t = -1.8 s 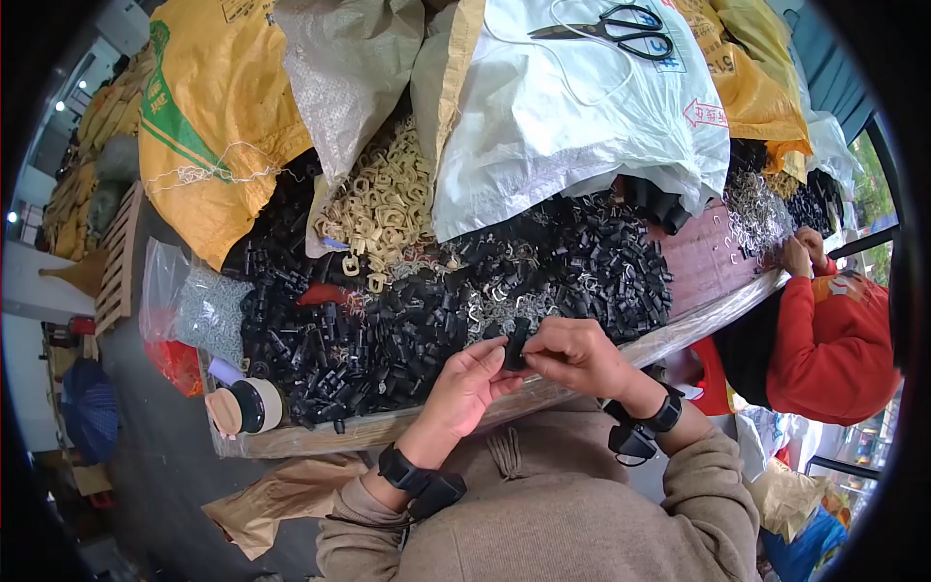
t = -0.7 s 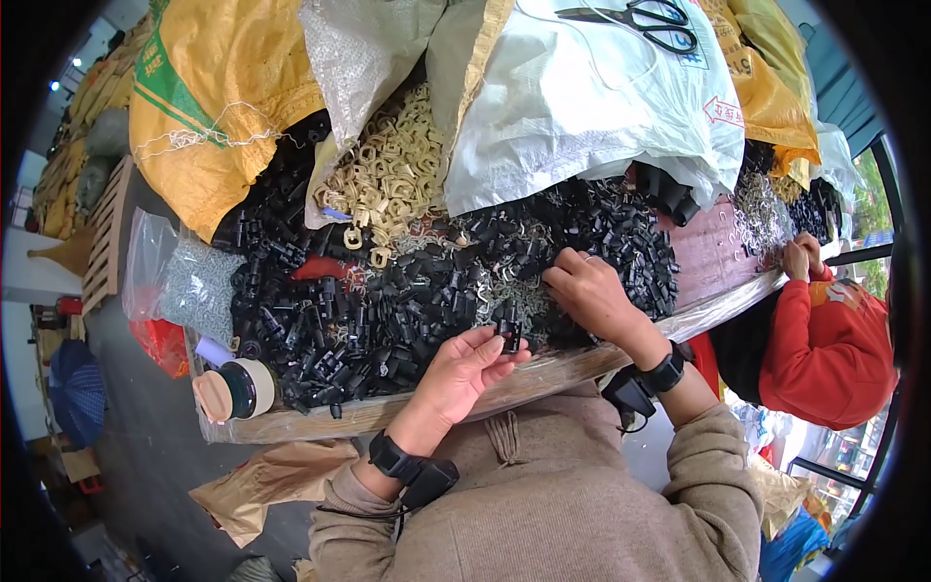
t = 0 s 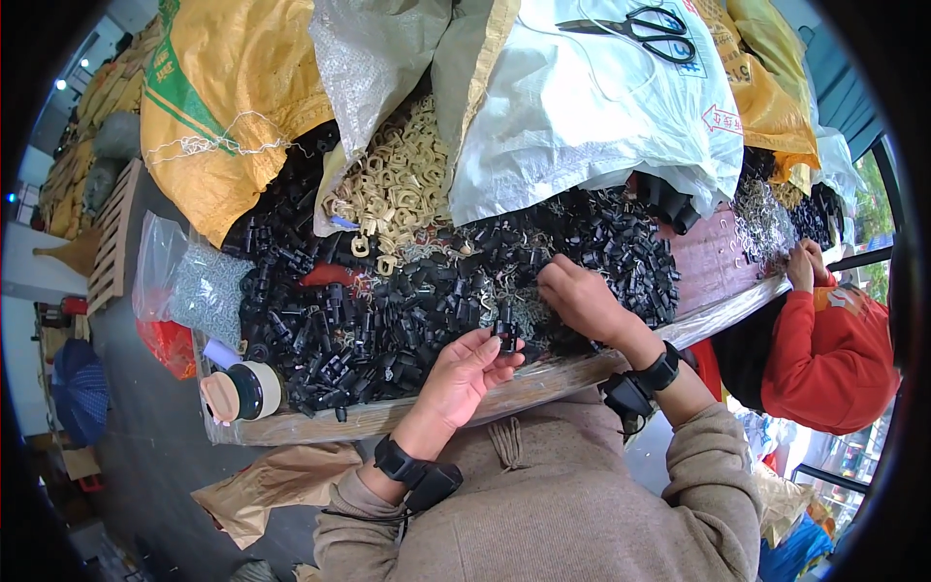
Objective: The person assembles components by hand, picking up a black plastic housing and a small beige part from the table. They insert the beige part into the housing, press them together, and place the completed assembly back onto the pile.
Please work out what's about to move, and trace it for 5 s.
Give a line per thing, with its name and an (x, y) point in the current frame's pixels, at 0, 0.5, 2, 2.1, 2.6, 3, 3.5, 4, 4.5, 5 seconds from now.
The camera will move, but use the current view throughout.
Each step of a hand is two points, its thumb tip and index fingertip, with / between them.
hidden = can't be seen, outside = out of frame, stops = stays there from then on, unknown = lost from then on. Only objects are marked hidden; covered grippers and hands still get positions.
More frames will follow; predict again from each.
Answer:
black plastic housing: (506, 332) (518, 314) (496, 317) (495, 317) (503, 327) (515, 331) (517, 334) (472, 320) (404, 269) (448, 295)
left hand: (494, 342)/(506, 333) (504, 325)/(516, 312) (483, 329)/(500, 317) (482, 328)/(499, 317) (484, 334)/(506, 324) (495, 342)/(511, 331) (503, 346)/(514, 337) (468, 339)/(468, 323) (412, 282)/(397, 258) (501, 369)/(513, 344)
right hand: (545, 290)/(550, 285) (531, 314)/(537, 324) (530, 320)/(537, 325) (531, 319)/(537, 324) (534, 328)/(535, 334) (540, 338)/(548, 337) (533, 349)/(538, 344) (524, 356)/(543, 342) (532, 344)/(538, 336) (513, 314)/(505, 324)

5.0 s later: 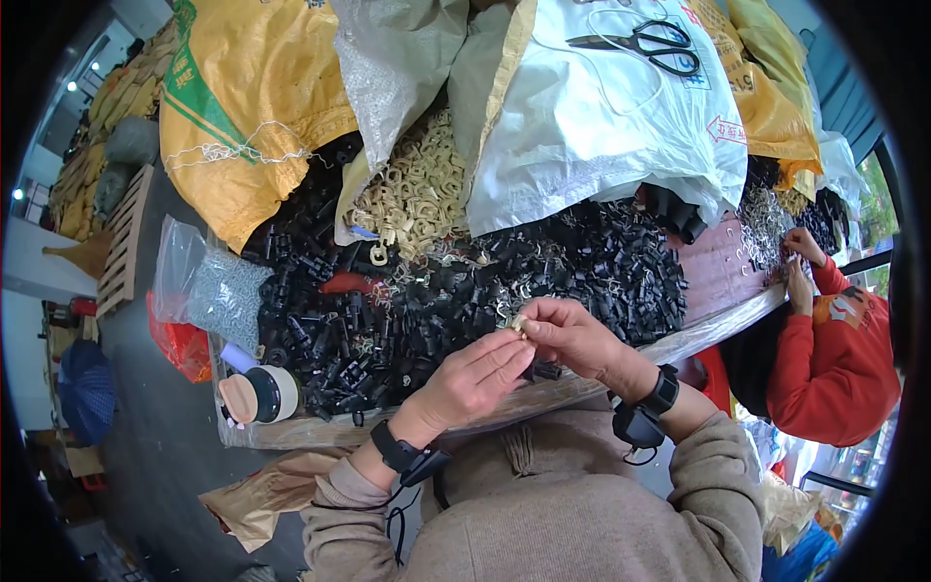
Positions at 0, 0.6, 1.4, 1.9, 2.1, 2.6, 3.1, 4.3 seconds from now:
black plastic housing: (467, 302) (523, 335) (508, 333) (523, 328) (529, 325) (539, 330) (546, 334) (550, 337)
small beige plastic part: (519, 324) (530, 351) (505, 342) (523, 339) (528, 336) (537, 344) stops
small black plastic button: hidden hidden hidden (608, 302) (586, 320) (548, 353) (552, 343) hidden
black cylindrical handle with loop: (684, 221) (684, 221) (684, 221) (684, 221) (684, 221) (684, 221) (684, 221) (672, 243)
left hand: (517, 374)/(529, 349) (511, 354)/(519, 339) (493, 343)/(505, 340) (513, 340)/(522, 334) (520, 339)/(527, 330) (534, 349)/(531, 331) (535, 350)/(541, 342) (536, 341)/(544, 333)
right hand: (530, 321)/(521, 330) (545, 347)/(545, 343) (643, 298)/(647, 286) (610, 306)/(610, 302) (585, 329)/(584, 329) (549, 365)/(557, 366) (557, 348)/(562, 336) (666, 256)/(673, 228)

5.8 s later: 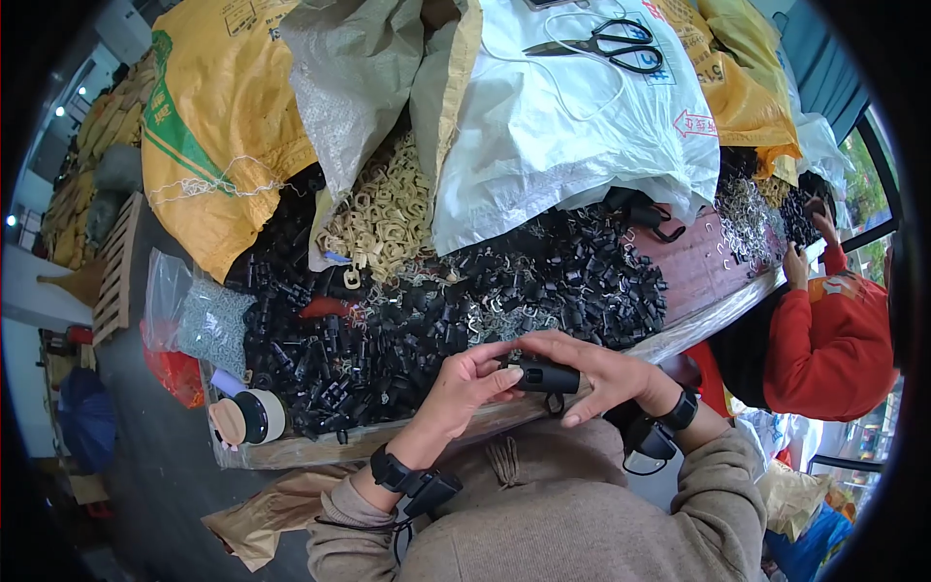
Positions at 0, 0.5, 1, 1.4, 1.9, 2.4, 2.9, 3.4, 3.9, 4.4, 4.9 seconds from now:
black cylindrical handle with loop: (547, 378) (559, 380) (569, 377) (577, 377) (672, 394) hidden hidden hidden hidden hidden hidden
black plastic housing: hidden hidden hidden hidden hidden (347, 298) (426, 333) (496, 348) (507, 351) (486, 342) (488, 342)
left hand: (516, 371)/(520, 349) (536, 383)/(532, 345) (539, 390)/(537, 350) (540, 388)/(538, 349) (448, 334)/(440, 305) (349, 307)/(340, 292) (428, 339)/(426, 329) (516, 356)/(513, 342) (523, 350)/(517, 341) (512, 343)/(510, 340) (511, 340)/(510, 338)
right hand: (565, 420)/(527, 346) (577, 409)/(516, 364) (588, 389)/(530, 355) (597, 388)/(537, 360) (666, 402)/(657, 376) (614, 383)/(609, 361) (543, 333)/(547, 327) (541, 332)/(537, 323) (530, 337)/(522, 323) (533, 328)/(536, 323) (536, 331)/(533, 322)

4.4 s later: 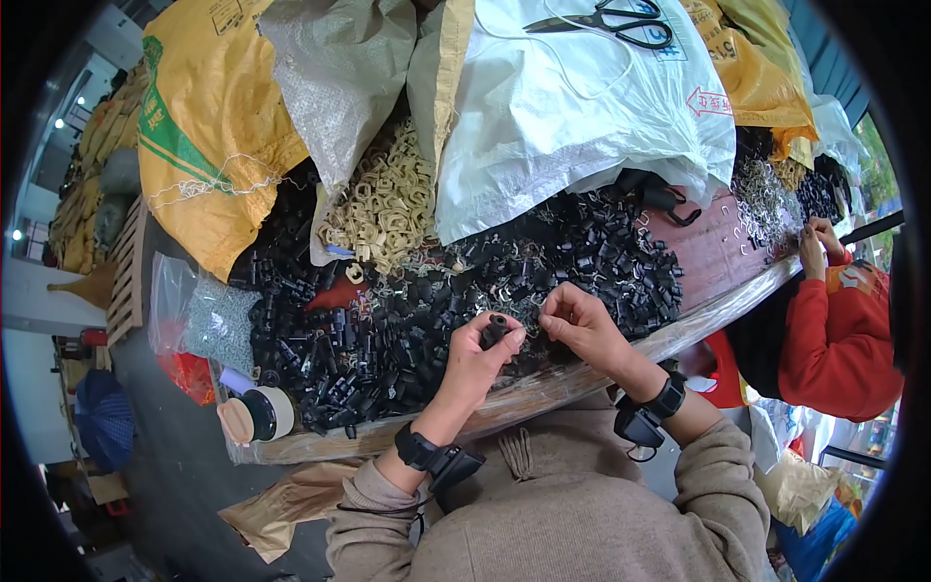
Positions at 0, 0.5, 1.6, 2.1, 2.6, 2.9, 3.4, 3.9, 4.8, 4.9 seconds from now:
black plastic housing: (495, 333) (496, 334) (543, 342) (544, 345) (541, 340) (536, 337) (535, 334) (535, 332) (535, 325) (541, 329)
U-shaped metal clip: hidden hidden hidden hidden hidden hidden (592, 274) (571, 315) (550, 322) (555, 325)
left hand: (521, 334)/(519, 331) (520, 331)/(519, 329) (527, 342)/(541, 330) (538, 357)/(551, 350) (529, 349)/(542, 340) (524, 344)/(537, 335) unknown
right hand: (542, 318)/(546, 312) (546, 321)/(542, 312) (555, 357)/(554, 348) (556, 367)/(558, 362) (560, 347)/(563, 340) (604, 291)/(606, 277) (598, 279)/(606, 276) (572, 302)/(575, 310) (555, 325)/(557, 329) (556, 325)/(558, 330)

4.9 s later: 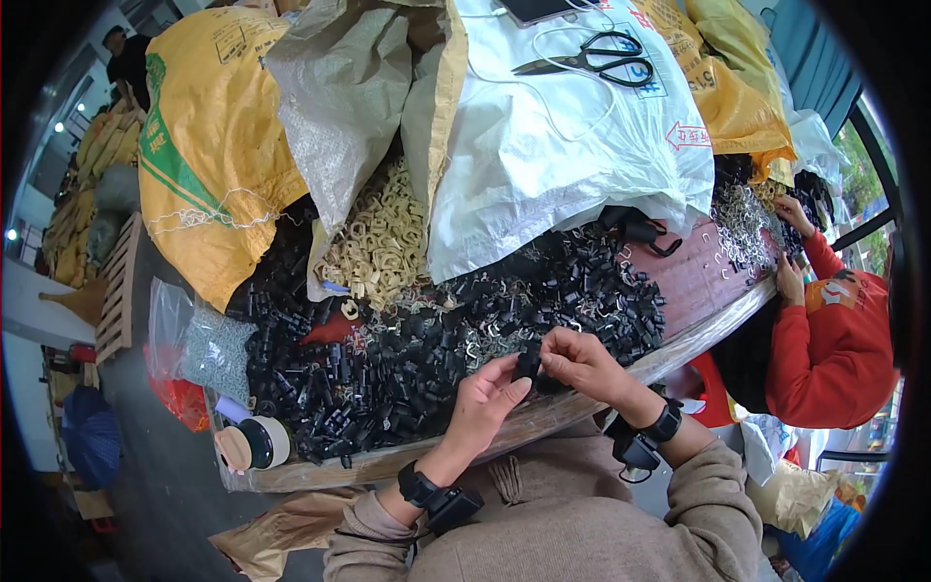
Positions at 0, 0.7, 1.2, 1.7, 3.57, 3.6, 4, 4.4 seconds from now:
black plastic housing: (528, 361) (524, 362) (525, 362) (524, 360) (451, 338) (456, 335) (497, 326) (495, 329)
left hand: (522, 381)/(526, 357) (506, 374)/(518, 365) (515, 377)/(525, 367) (517, 375)/(526, 366) (439, 348)/(446, 344) (444, 347)/(451, 343) (482, 337)/(489, 334) (482, 337)/(485, 333)
right hand: (542, 357)/(544, 361) (544, 366)/(547, 362) (544, 375)/(542, 369) (540, 376)/(541, 367) (570, 271)/(568, 251) (581, 261)/(580, 242) (566, 297)/(563, 283) (576, 242)/(584, 228)

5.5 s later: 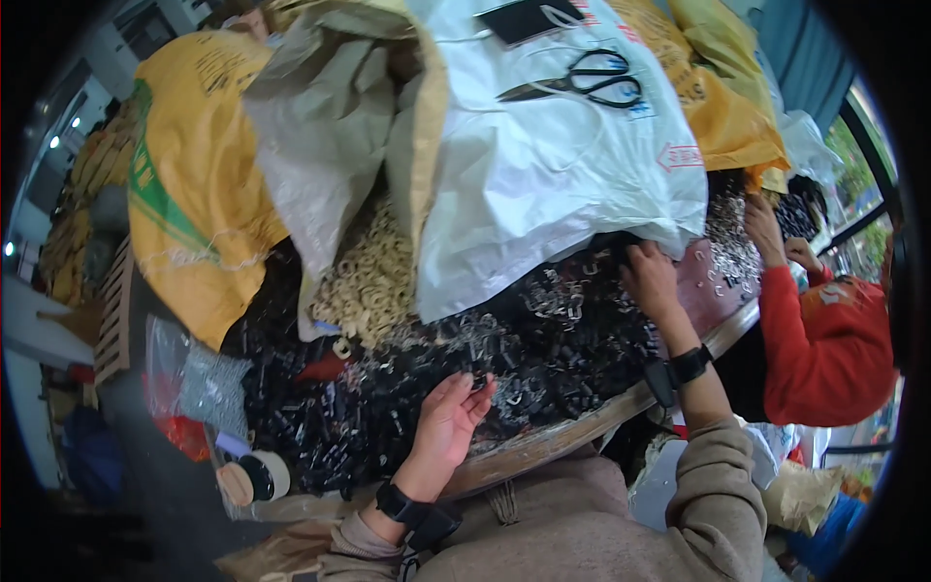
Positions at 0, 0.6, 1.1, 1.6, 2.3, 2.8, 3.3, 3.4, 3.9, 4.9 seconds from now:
black plastic housing: (476, 372) (407, 378) (397, 391) (464, 390) (499, 408) (480, 405) (487, 399) (488, 397) (504, 389) (512, 396)
small beige plastic part: hidden hidden hidden (487, 401) (503, 416) (478, 415) (487, 410) (488, 408) (504, 401) (507, 409)
small black plastic button: hidden hidden hidden hidden hidden hidden hidden (564, 354) (519, 396) hidden
left hand: (460, 379)/(472, 374) (395, 388)/(406, 380) (385, 399)/(392, 394) (450, 404)/(460, 395) (486, 416)/(491, 402) (472, 418)/(483, 409) (480, 413)/(487, 404) (481, 412)/(488, 404) (496, 407)/(498, 394) (496, 406)/(509, 406)
right hand: (625, 268)/(630, 249) (520, 323)/(521, 316) (409, 313)/(406, 308) (491, 412)/(489, 400) (510, 415)/(502, 405) (557, 372)/(560, 357) (565, 355)/(571, 346) (563, 360)/(570, 352) (532, 397)/(522, 382) (616, 300)/(621, 272)

